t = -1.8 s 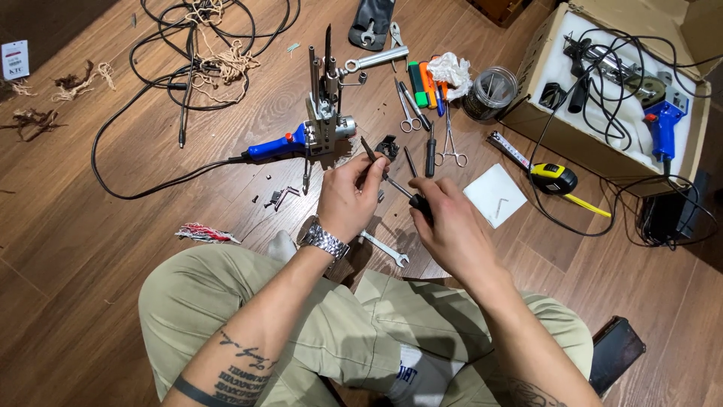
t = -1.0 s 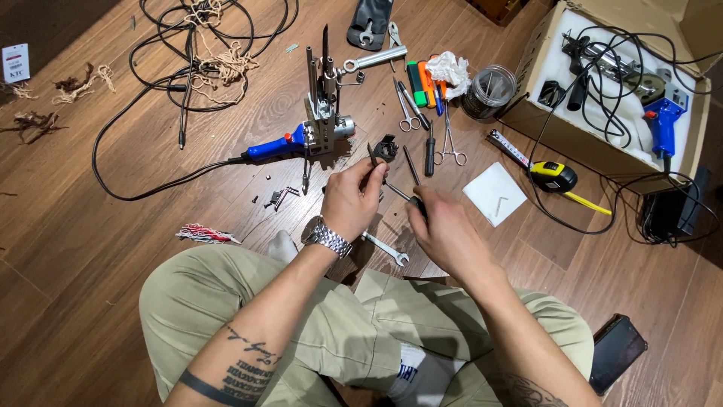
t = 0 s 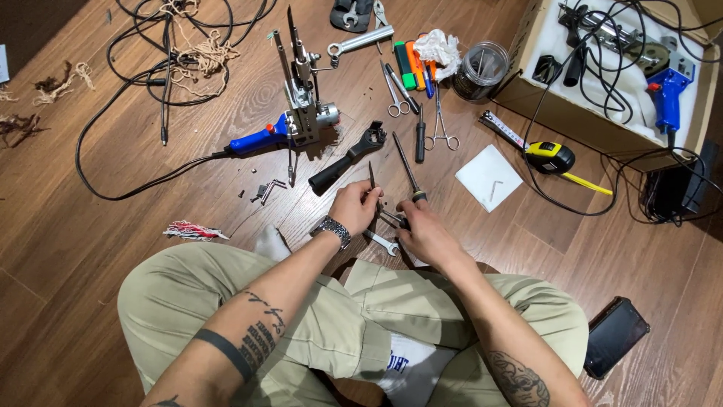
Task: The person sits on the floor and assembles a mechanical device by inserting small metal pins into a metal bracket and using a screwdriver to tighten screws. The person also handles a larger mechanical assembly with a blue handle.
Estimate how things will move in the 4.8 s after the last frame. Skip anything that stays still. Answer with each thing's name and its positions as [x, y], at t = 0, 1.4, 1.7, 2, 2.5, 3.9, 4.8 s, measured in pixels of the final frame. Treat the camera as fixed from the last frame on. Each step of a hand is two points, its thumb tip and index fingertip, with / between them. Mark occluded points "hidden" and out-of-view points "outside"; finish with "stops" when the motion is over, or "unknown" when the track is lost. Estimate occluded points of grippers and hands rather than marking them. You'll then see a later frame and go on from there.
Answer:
black-handled screwdriver: [402, 223] [407, 206] [407, 205] [406, 206] [402, 209] [409, 203] [416, 200]
right hand: [399, 231]/[398, 213] [384, 212]/[390, 210] [384, 209]/[389, 208] [386, 210]/[389, 207] [385, 211]/[387, 206] [393, 203]/[393, 194] [396, 198]/[403, 183]

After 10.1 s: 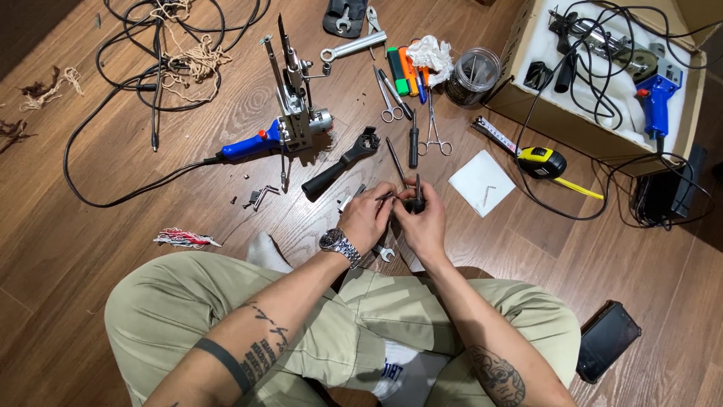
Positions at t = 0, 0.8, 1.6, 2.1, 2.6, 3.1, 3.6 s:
black-handled screwdriver: [417, 202] [400, 210] [408, 203] [407, 207] hidden hidden hidden
slim pointed metal blade assembly: [384, 197] [370, 204] [370, 190] [364, 180] [385, 199] [402, 209] [401, 211]
left hand: [391, 200]/[398, 193] [375, 222]/[371, 214] [372, 205]/[371, 199] [363, 196]/[360, 187] [378, 213]/[381, 202] [347, 183]/[348, 177] [362, 202]/[356, 189]
right hand: [396, 202]/[405, 180] [390, 223]/[391, 202] [407, 213]/[408, 202] [407, 220]/[414, 209] [398, 189]/[394, 183] [402, 192]/[397, 190] [400, 192]/[399, 187]

